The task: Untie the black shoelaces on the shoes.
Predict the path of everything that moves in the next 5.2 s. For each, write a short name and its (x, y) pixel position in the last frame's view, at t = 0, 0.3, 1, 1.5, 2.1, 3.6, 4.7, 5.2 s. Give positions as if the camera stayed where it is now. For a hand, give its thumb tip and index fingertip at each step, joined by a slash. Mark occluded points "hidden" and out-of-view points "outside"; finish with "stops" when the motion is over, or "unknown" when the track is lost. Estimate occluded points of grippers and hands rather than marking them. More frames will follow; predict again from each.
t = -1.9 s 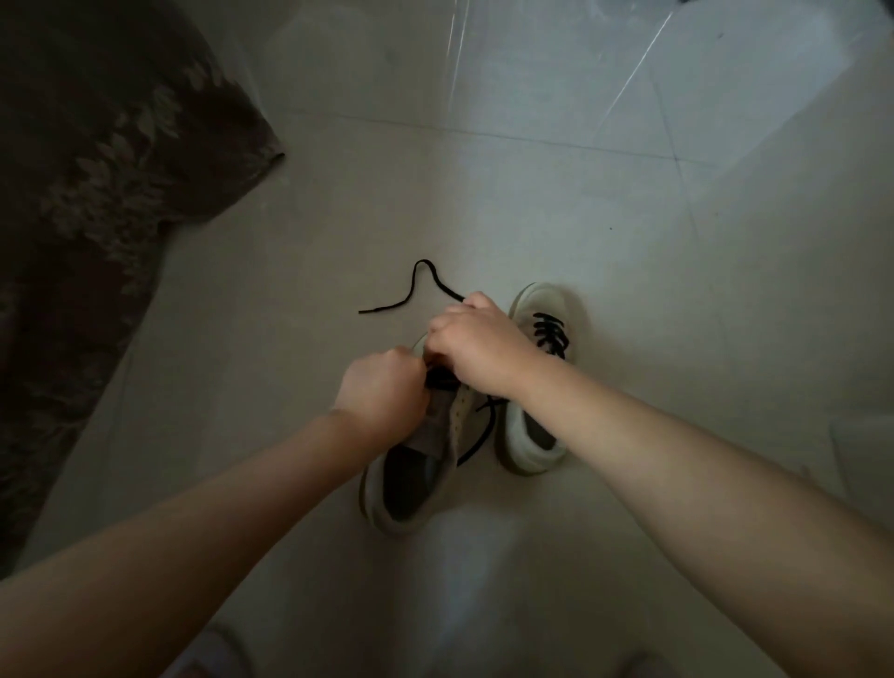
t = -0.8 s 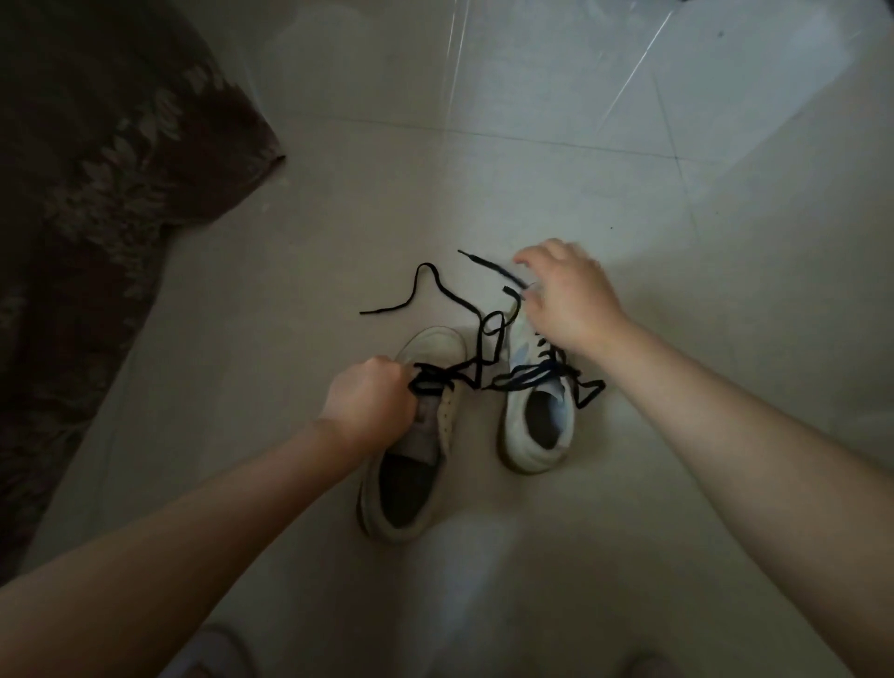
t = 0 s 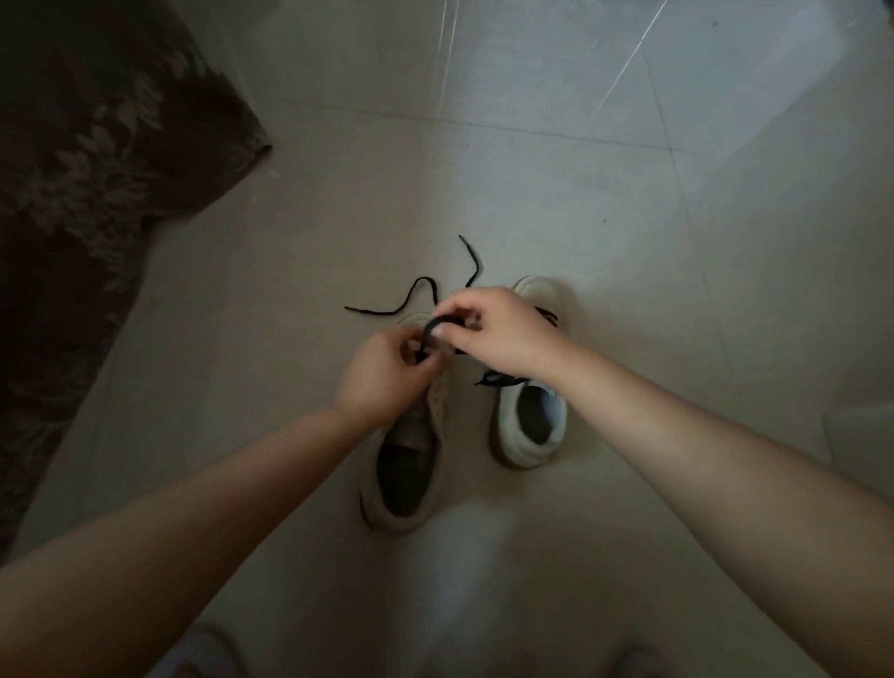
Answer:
white sneaker: (411, 426) (411, 426) (407, 422) (402, 419) (402, 417) (411, 409) stops
left hand: (447, 346)/(435, 348) (342, 330)/(347, 346) (429, 393)/(407, 414) (433, 398)/(409, 415) (432, 394)/(414, 414) (437, 370)/(422, 402) (433, 376)/(412, 406) (434, 377)/(420, 405)
right hand: (432, 327)/(429, 323) (432, 352)/(442, 363) (450, 367)/(449, 346) (431, 356)/(448, 372) (440, 352)/(458, 373) (437, 341)/(462, 371) (470, 308)/(478, 325) (434, 342)/(453, 360)

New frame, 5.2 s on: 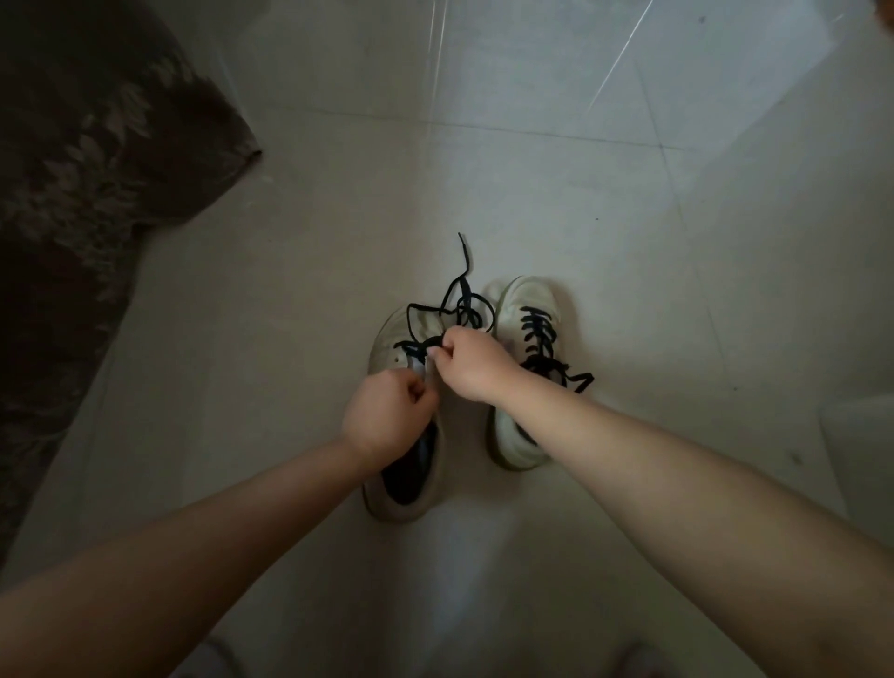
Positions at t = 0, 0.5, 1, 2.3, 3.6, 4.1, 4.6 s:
white sneaker: (408, 414) (406, 414) (407, 419) (414, 435) (417, 428) (416, 434) (416, 435)
black shoelace: (453, 320) (466, 313) (458, 299) (442, 344) (447, 344) (441, 310) (445, 359)
left hand: (429, 380)/(415, 408) (428, 377)/(411, 409) (415, 358)/(383, 359) (403, 376)/(393, 367) (403, 368)/(394, 370) (407, 369)/(400, 361) (404, 373)/(397, 376)
right hand: (429, 345)/(447, 362) (532, 228)/(529, 248) (390, 333)/(385, 330) (444, 317)/(430, 316) (464, 323)/(443, 317) (428, 359)/(423, 364) (442, 327)/(418, 303)

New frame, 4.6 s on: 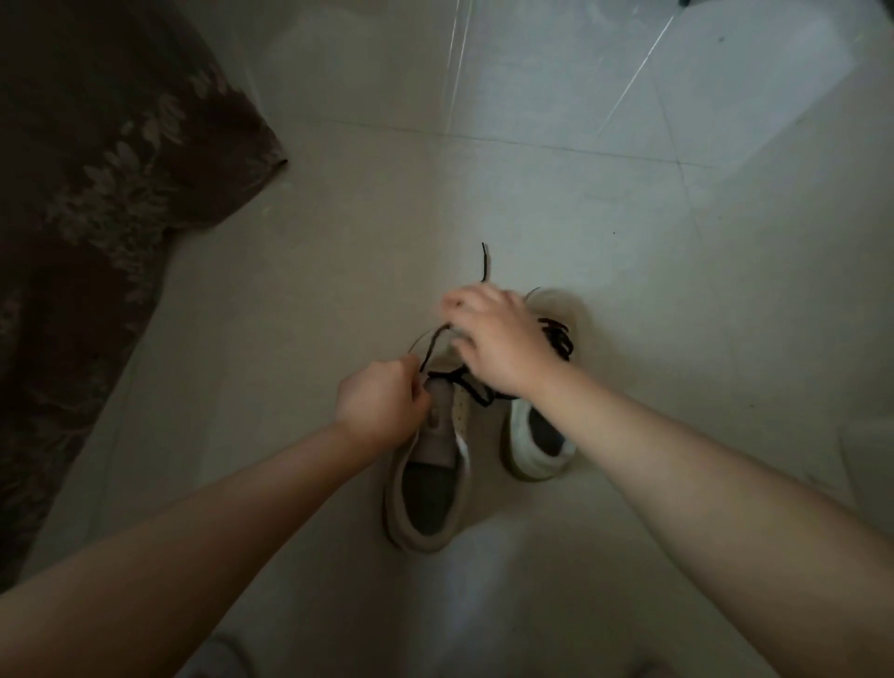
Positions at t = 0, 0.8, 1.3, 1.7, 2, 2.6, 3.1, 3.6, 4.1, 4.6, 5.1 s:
white sneaker: (433, 442) (430, 439) (428, 439) (425, 439) (416, 441) stops
black shoelace: (464, 366) (487, 313) (476, 332) (486, 320) (489, 317) (475, 309) (476, 311) (475, 305) (477, 308) (487, 310) (485, 312)
left hand: (423, 380)/(416, 382) (421, 376)/(411, 372) (418, 374)/(406, 375) (453, 385)/(434, 403) (441, 383)/(418, 407) stops
right hand: (462, 335)/(438, 311) (447, 355)/(429, 359) (500, 283)/(494, 260) (469, 356)/(450, 356) (550, 282)/(536, 283) (438, 351)/(433, 354) (487, 295)/(490, 319) (508, 291)/(500, 311) (436, 357)/(445, 367) (533, 287)/(537, 283) (456, 380)/(451, 373)

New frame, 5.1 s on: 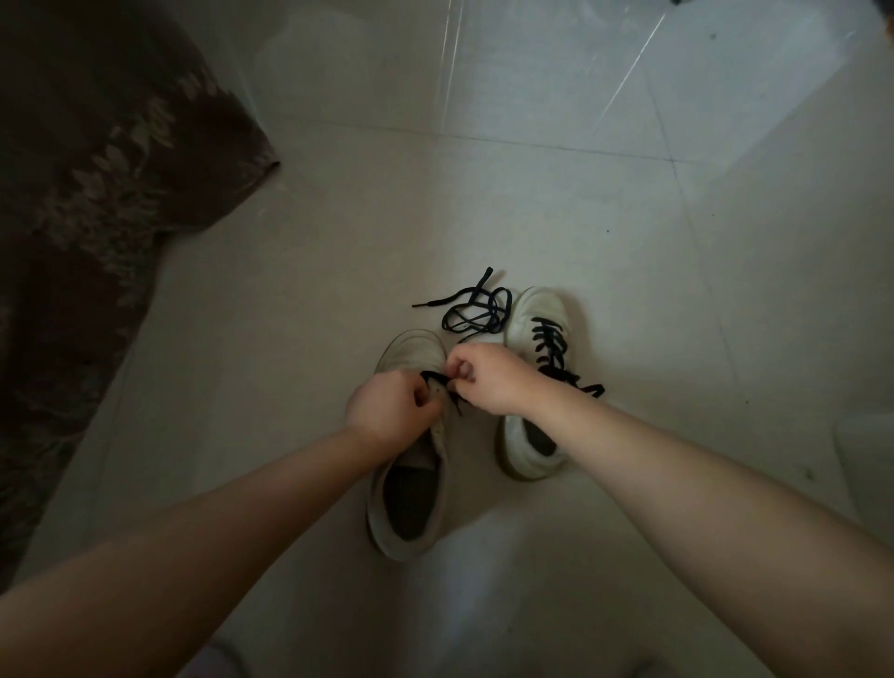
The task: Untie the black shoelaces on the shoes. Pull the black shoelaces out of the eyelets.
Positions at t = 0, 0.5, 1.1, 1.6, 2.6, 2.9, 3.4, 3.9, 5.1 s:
white sneaker: (409, 445) (409, 442) (404, 429) (411, 420) stops
black shoelace: (476, 313) (478, 316) (481, 306) (481, 315) (659, 381) (682, 384) stops
black shoelace: (552, 361) (552, 361) (552, 361) (552, 361) (629, 360) (626, 365) (638, 355) (610, 353) (605, 369)
left hand: (438, 389)/(415, 409) (440, 389)/(416, 412) (426, 376)/(407, 398) (481, 334)/(462, 288) (550, 392)/(542, 348) (526, 386)/(537, 363) (466, 365)/(471, 360) (528, 359)/(539, 348) (532, 386)/(546, 348)
right hand: (450, 381)/(444, 374) (508, 324)/(507, 326) (520, 275)/(514, 263) (484, 333)/(472, 275) (652, 406)/(668, 371) (567, 382)/(564, 378) (690, 343)/(696, 343) (576, 388)/(569, 372) (570, 396)/(565, 364)

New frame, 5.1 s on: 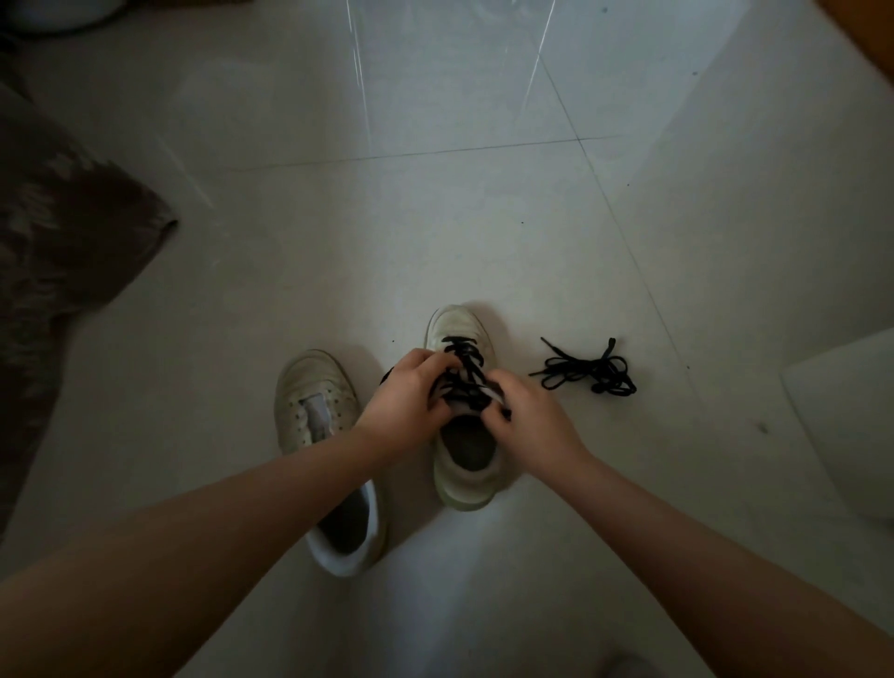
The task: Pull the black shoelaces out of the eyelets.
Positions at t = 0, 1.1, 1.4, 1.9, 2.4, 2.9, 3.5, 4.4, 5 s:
white sneaker: (464, 407) (459, 411) (459, 411) (458, 411) (453, 412) (454, 411) (451, 411) (445, 406) (445, 407)
black shoelace: (462, 380) (455, 395) (456, 399) (458, 409) (454, 400) (452, 400) (451, 401) (444, 389) (453, 385)
left hand: (448, 399)/(458, 357) (447, 408)/(442, 392) (454, 435)/(436, 433) (446, 438)/(426, 408) (441, 407)/(427, 399) (445, 415)/(429, 400) (438, 419)/(422, 403) (435, 415)/(416, 409) (434, 419)/(416, 408)
right hand: (489, 401)/(483, 369) (465, 404)/(454, 387) (461, 409)/(459, 390) (485, 403)/(482, 405) (477, 392)/(484, 394) (471, 401)/(477, 405) (470, 398)/(484, 410) (496, 363)/(511, 384) (538, 345)/(539, 346)

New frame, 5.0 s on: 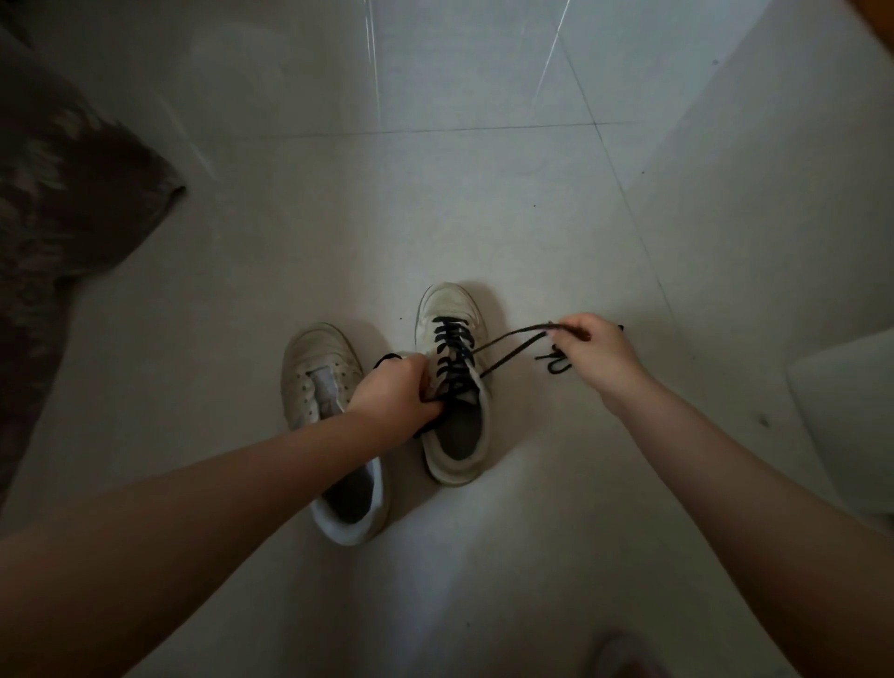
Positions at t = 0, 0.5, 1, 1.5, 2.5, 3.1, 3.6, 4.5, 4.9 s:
white sneaker: (453, 384) (457, 386) (456, 385) (458, 386) (460, 399) (470, 404) stops
black shoelace: (464, 361) (468, 356) (465, 351) (459, 357) (450, 361) (458, 367) (453, 372) (445, 347) (459, 340)
left hand: (441, 396)/(423, 384) (444, 396)/(425, 388) (445, 384)/(435, 377) (452, 365)/(448, 366) (425, 344)/(434, 332) (417, 312)/(407, 326) (403, 348)/(388, 335) (357, 264)/(357, 275) (440, 279)/(448, 295)
right hand: (547, 327)/(548, 329) (542, 307)/(541, 305) (510, 344)/(507, 338) (469, 387)/(467, 348) (480, 396)/(481, 362) (492, 407)/(494, 368) (490, 408)/(495, 368) (491, 409)/(484, 356) (476, 384)/(471, 367)

